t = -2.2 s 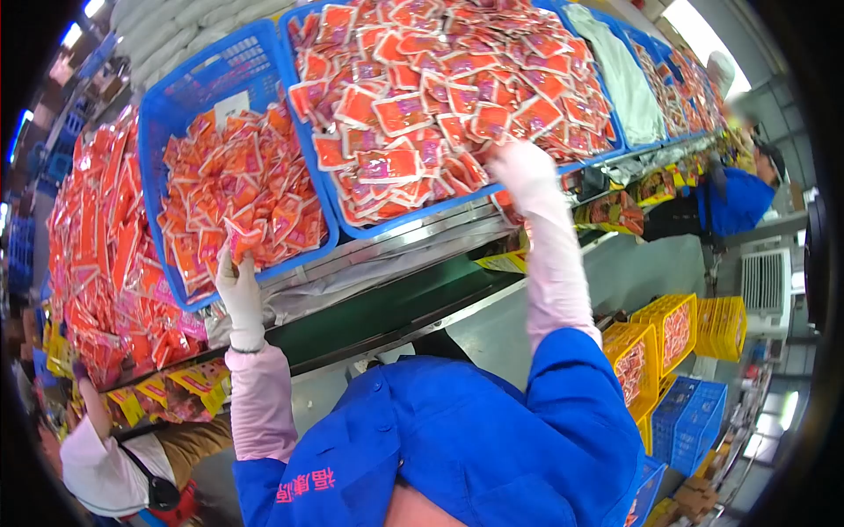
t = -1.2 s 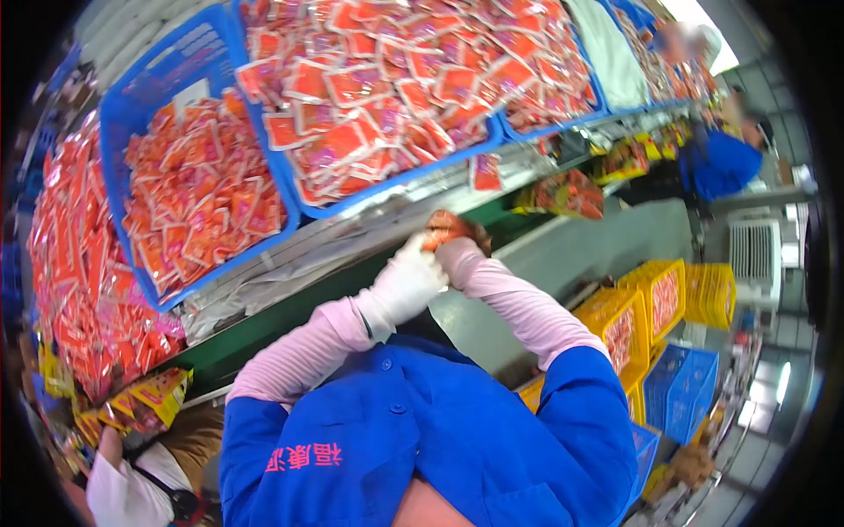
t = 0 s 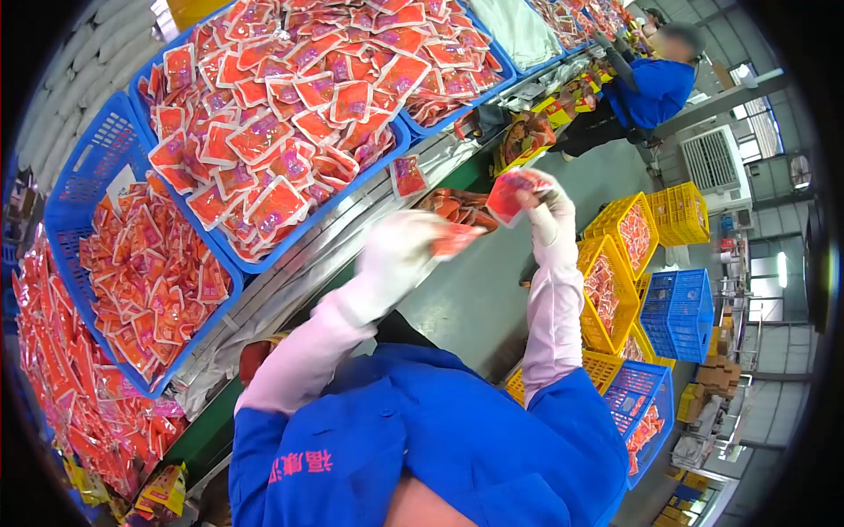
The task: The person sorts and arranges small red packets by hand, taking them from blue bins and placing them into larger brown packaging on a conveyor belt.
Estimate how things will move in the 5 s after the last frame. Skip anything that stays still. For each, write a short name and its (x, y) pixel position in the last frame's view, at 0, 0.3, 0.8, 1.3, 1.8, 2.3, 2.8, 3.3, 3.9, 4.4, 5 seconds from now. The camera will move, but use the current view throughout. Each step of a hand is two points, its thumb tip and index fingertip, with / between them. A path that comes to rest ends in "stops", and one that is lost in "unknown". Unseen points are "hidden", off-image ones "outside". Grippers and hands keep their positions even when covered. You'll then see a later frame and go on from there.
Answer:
red packet with white border: (407, 175) (407, 175) (405, 174) (387, 202) (476, 186) hidden hidden hidden hidden hidden hidden
brown and yellow pouch: (458, 209) (427, 227) (238, 406) hidden hidden hidden hidden hidden hidden hidden hidden
brown and yellow pouch: (525, 138) (525, 138) (332, 336) (337, 315) hidden hidden hidden hidden hidden hidden hidden
brown and yellow pouch: hidden hidden hidden (488, 158) (478, 176) hidden hidden hidden hidden hidden hidden
left hand: (436, 241)/(447, 232) (422, 265)/(418, 260) (365, 348)/(359, 340) (222, 284)/(225, 275) (470, 225)/(471, 209) (395, 268)/(395, 260) (323, 300)/(327, 299) (338, 373)/(332, 370) (301, 411)/(290, 410) (173, 333)/(169, 328) (267, 322)/(263, 315)
right hand: (521, 192)/(520, 171) (441, 250)/(441, 249) (404, 187)/(413, 169) (399, 211)/(381, 201) (497, 193)/(493, 190) (345, 294)/(342, 292) (311, 424)/(309, 423) (319, 414)/(315, 413) (281, 318)/(257, 319) (264, 215)/(264, 210) (288, 157)/(299, 162)

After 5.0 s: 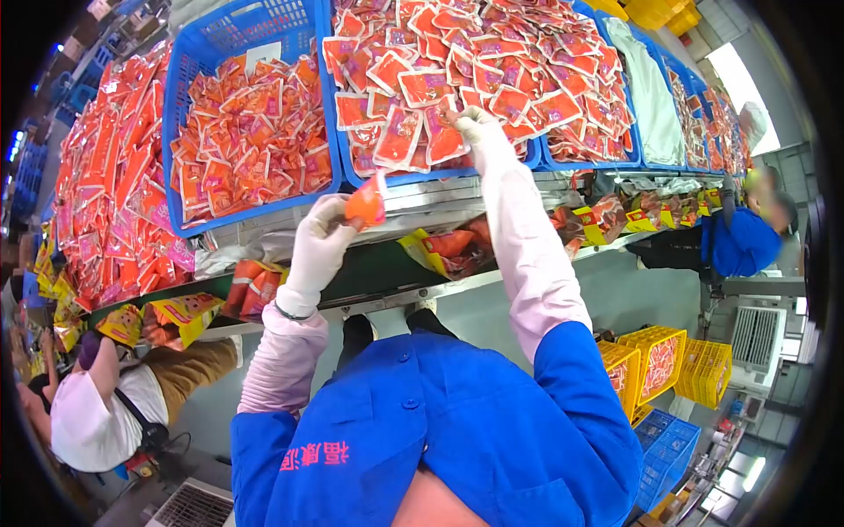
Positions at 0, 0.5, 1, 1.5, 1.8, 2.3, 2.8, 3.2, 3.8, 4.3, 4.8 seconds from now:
red packet with white border: (444, 133) (433, 242) hidden hidden hidden hidden hidden hidden hidden hidden hidden
red packet with white border: hidden hidden (354, 147) (418, 139) (443, 233) hidden hidden hidden hidden hidden hidden
red packet with white border: hidden hidden hidden hidden hidden hidden (338, 287) (355, 221) hidden hidden hidden
red packet with white border: hidden hidden hidden hidden hidden hidden hidden hidden (371, 155) (377, 149) (400, 219)
brown and yellow pouch: (448, 249) (412, 263) (193, 300) hidden hidden hidden hidden hidden hidden hidden hidden
brown and yellow pouch: hidden hidden hidden (441, 252) (434, 272) (264, 290) hidden hidden hidden hidden hidden
brown and yellow pouch: hidden hidden hidden hidden (529, 222) (378, 259) (313, 286) (295, 292) (295, 292) hidden hidden
brown and yellow pouch: hidden hidden hidden hidden hidden (459, 246) (459, 246) (459, 246) (373, 251) (287, 272) (287, 272)
brown and yellow pouch: hidden hidden hidden hidden hidden hidden hidden hidden (467, 242) (467, 242) (414, 259)
left hand: (358, 221)/(358, 214) (397, 292)/(393, 268) (319, 268)/(313, 255) (276, 182)/(282, 175) (425, 296)/(430, 274) (359, 302)/(357, 302) (289, 191)/(285, 187) (250, 192)/(248, 182) (349, 296)/(344, 297) (269, 175)/(263, 174) (397, 275)/(390, 257)
right hand: (448, 112)/(454, 121) (447, 245)/(443, 239) (359, 259)/(354, 258) (433, 138)/(430, 129) (453, 228)/(453, 205) (368, 279)/(374, 274) (342, 285)/(342, 277) (345, 235)/(343, 227) (366, 276)/(370, 270) (373, 169)/(380, 151) (421, 219)/(424, 214)

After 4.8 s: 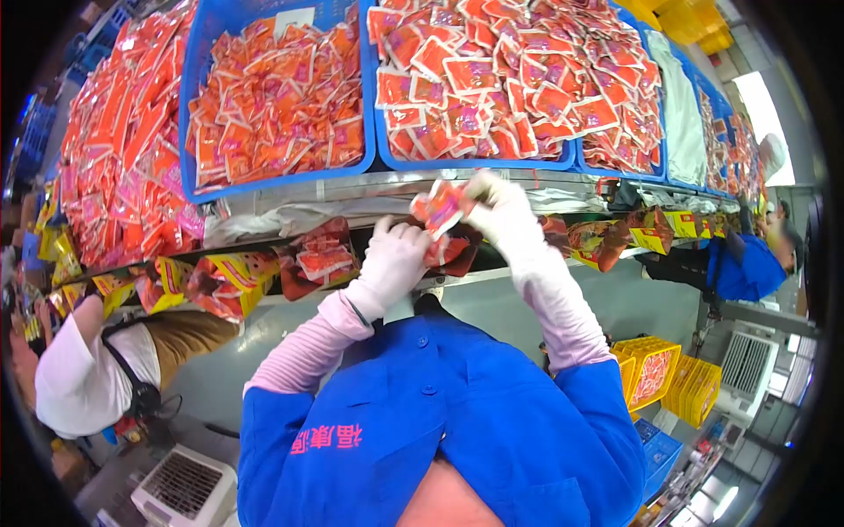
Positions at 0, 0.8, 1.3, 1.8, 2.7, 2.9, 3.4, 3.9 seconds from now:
small orange-red packet: hidden hidden hidden hidden (306, 150) (422, 271) hidden hidden
red packet with white border: hidden hidden hidden hidden (421, 77) (433, 132) hidden hidden
brown and yellow pouch: (448, 249) (311, 250) (311, 250) (311, 250) hidden hidden hidden hidden
brown and yellow pouch: hidden hidden (443, 255) (399, 267) (294, 260) (294, 260) (294, 260) hidden
brown and yellow pouch: hidden hidden hidden (430, 257) (430, 257) (430, 257) (389, 246) (346, 275)
left hand: (425, 263)/(421, 243) (287, 149)/(274, 149) (269, 134)/(258, 135) (408, 289)/(398, 271) (294, 164)/(295, 161) (392, 278)/(397, 270) (359, 292)/(358, 290) (334, 140)/(338, 138)
right hand: (462, 209)/(465, 205) (415, 145)/(434, 126) (431, 126)/(433, 125) (414, 260)/(413, 256) (415, 81)/(423, 75) (438, 130)/(427, 131) (366, 277)/(365, 273) (423, 126)/(427, 98)

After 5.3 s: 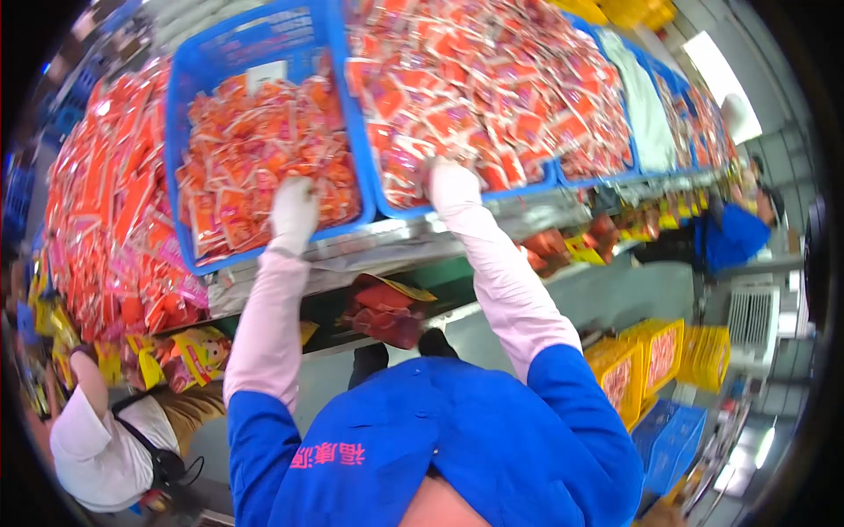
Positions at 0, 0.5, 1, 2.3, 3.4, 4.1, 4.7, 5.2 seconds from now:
small orange-red packet: hidden hidden hidden hidden (368, 197) (490, 240) hidden hidden
red packet with white border: hidden hidden hidden hidden (485, 209) (503, 264) hidden hidden
brown and yellow pouch: hidden (519, 252) (462, 272) (371, 304) hidden hidden hidden hidden
brown and yellow pouch: hidden hidden (552, 254) (482, 263) (441, 297) (441, 297) hidden hidden
brown and yellow pouch: hidden hidden hidden hidden hidden (600, 244) (444, 283) hidden
left hand: (316, 189)/(310, 185) (526, 285)/(527, 273) (456, 308)/(454, 309) (465, 311)/(459, 306) (361, 207)/(357, 203) (478, 234)/(480, 221) (427, 321)/(425, 317) (446, 305)/(453, 287)
right hand: (427, 179)/(436, 171) (561, 233)/(558, 219) (445, 293)/(444, 289) (454, 297)/(458, 296) (495, 239)/(481, 213) (521, 272)/(522, 261) (421, 309)/(426, 303) (505, 181)/(511, 168)

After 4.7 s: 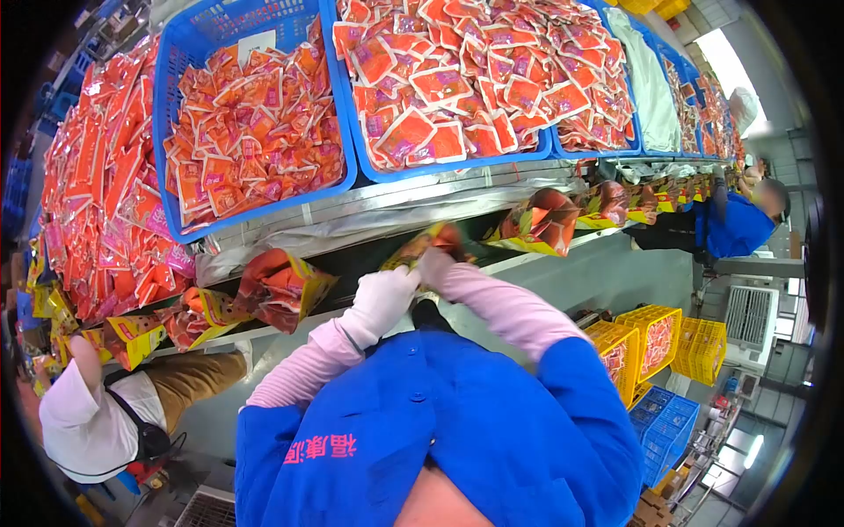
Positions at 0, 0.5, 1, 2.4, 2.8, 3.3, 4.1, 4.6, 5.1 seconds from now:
red packet with white border: hidden (425, 296) (485, 224) hidden hidden hidden hidden hidden hidden
red packet with white border: hidden (488, 137) (533, 209) hidden hidden hidden hidden hidden hidden
red packet with white border: hidden hidden hidden hidden hidden hidden hidden (406, 140) (427, 131)
brown and yellow pouch: (538, 221) (538, 221) (512, 240) (389, 244) hidden hidden hidden hidden hidden
brown and yellow pouch: hidden hidden hidden (524, 223) (456, 229) (323, 277) hidden hidden hidden
brown and yellow pouch: hidden hidden hidden hidden hidden (527, 234) (465, 246) (324, 289) hidden
brown and yellow pouch: hidden hidden hidden hidden hidden hidden (558, 220) (409, 263) (356, 266)
left hand: (410, 289)/(407, 285) (426, 271)/(434, 252) (505, 279)/(499, 259) (486, 236)/(498, 229) (456, 273)/(452, 274) (330, 174)/(325, 176) (455, 277)/(453, 272) (350, 228)/(347, 215) (299, 134)/(302, 135)
right hand: (408, 278)/(414, 272) (496, 145)/(504, 132) (537, 216)/(533, 202) (553, 194)/(556, 189) (441, 265)/(441, 259) (381, 162)/(393, 136) (482, 269)/(478, 265) (413, 251)/(413, 243) (441, 143)/(436, 130)

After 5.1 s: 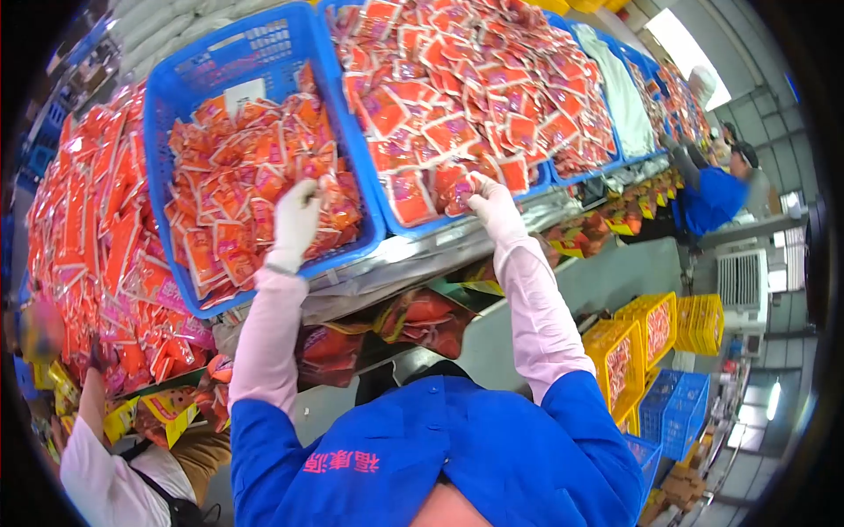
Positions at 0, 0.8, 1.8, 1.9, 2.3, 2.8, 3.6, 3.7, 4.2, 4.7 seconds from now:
small orange-red packet: hidden hidden (294, 202) (367, 204) hidden hidden hidden hidden hidden hidden
red packet with white border: hidden hidden (429, 192) (432, 222) hidden hidden hidden hidden hidden hidden
small orange-red packet: hidden hidden hidden hidden hidden hidden (344, 229) (459, 279) hidden hidden
red packet with white border: hidden hidden hidden hidden hidden hidden (459, 186) (501, 203) hidden hidden
brown and yellow pouch: hidden (481, 273) (417, 330) (417, 330) (417, 330) hidden hidden hidden hidden hidden
brown and yellow pouch: hidden hidden (490, 287) (490, 287) (482, 292) (336, 355) hidden hidden hidden hidden
brown and yellow pouch: hidden hidden hidden hidden (567, 252) (447, 286) (417, 341) (417, 341) hidden hidden
brown and yellow pouch: hidden hidden hidden hidden hidden (559, 275) (559, 275) (559, 275) (460, 284) (428, 318)
left hand: (320, 195)/(322, 196) (482, 319)/(482, 320) (299, 225)/(294, 216) (363, 227)/(361, 207) (468, 322)/(465, 311) (442, 332)/(439, 335) (330, 240)/(331, 233) (453, 283)/(461, 279) (464, 324)/(460, 326) (330, 215)/(328, 211)
right hand: (463, 194)/(456, 181) (443, 307)/(443, 306) (437, 194)/(433, 184) (443, 224)/(440, 211) (495, 306)/(490, 302) (432, 325)/(427, 319) (456, 199)/(456, 185) (509, 204)/(498, 198) (417, 313)/(418, 308) (414, 201)/(419, 183)

